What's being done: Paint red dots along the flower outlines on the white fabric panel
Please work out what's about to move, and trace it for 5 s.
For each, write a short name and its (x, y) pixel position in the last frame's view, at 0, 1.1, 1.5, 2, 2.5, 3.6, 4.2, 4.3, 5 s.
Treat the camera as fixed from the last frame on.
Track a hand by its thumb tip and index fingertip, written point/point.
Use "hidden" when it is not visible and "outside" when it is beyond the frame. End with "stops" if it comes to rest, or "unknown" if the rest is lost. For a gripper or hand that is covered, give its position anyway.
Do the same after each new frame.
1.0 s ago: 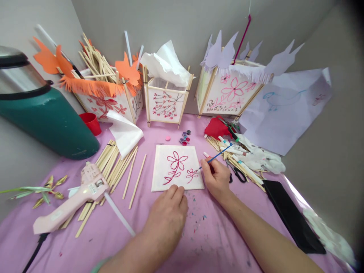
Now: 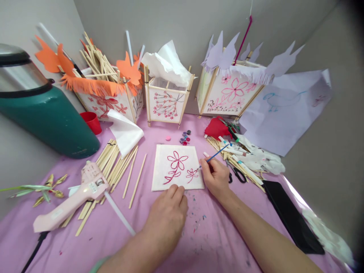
thin blue paintbrush: (212, 157) (209, 158) (220, 151) (206, 135) (210, 135) (220, 164) stops
right hand: (202, 162)/(203, 168) (198, 165)/(203, 174) (206, 155)/(207, 162) (197, 137)/(194, 140) (200, 139)/(197, 142) (206, 168)/(205, 172) (206, 168)/(206, 173) stops

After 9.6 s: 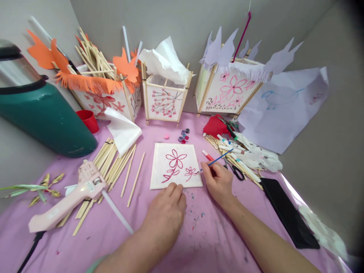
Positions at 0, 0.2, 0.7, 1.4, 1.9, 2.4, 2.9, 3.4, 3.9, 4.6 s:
thin blue paintbrush: (214, 162) (214, 162) (218, 155) (200, 133) (221, 156) (219, 165) (218, 165) (218, 165) (220, 156) (200, 130)
right hand: (203, 165)/(206, 174) (204, 165)/(206, 174) (206, 158)/(206, 165) (191, 135)/(190, 139) (207, 159)/(204, 160) (206, 168)/(203, 172) (204, 169)/(201, 172) (204, 169)/(202, 173) (206, 159)/(203, 161) (191, 134)/(189, 138)

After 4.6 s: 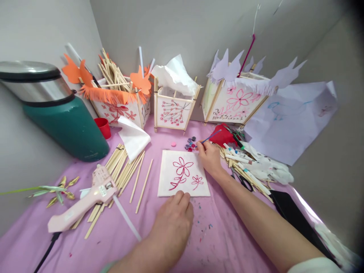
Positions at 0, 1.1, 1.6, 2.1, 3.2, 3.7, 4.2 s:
thin blue paintbrush: (207, 139) (226, 175) stops
right hand: (199, 143)/(196, 146) (212, 178)/(210, 184) (212, 178)/(210, 184) (210, 179)/(208, 183) (213, 178)/(211, 180) (210, 178)/(207, 180) (210, 177)/(207, 181)

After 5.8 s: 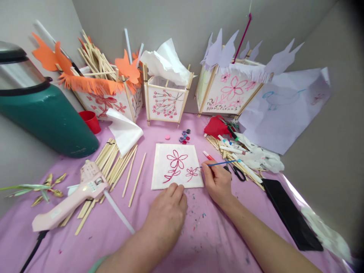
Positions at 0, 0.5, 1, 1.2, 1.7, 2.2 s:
thin blue paintbrush: (217, 164) (214, 165) (231, 160) (232, 158) (232, 165) (250, 219)
left hand: (183, 204)/(184, 204) (183, 204)/(183, 203) (185, 203)/(186, 205) (190, 199)/(182, 208) (212, 249)/(205, 222) outside
right hand: (204, 167)/(201, 166) (202, 168)/(199, 169) (216, 159)/(212, 160) (220, 158)/(215, 161) (222, 166)/(215, 171) (235, 220)/(225, 207)

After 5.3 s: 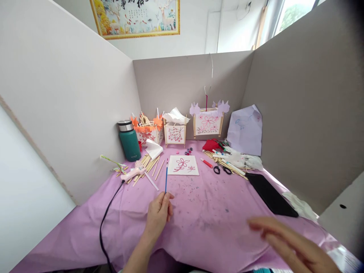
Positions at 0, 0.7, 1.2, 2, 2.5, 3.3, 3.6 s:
left hand: (169, 194)/(173, 200) (169, 193)/(174, 195) (170, 194)/(173, 195) (169, 192)/(172, 193) stops
right hand: (268, 241)/(253, 221) (227, 221)/(227, 205) (227, 219)/(227, 204) (229, 217)/(227, 204) stops

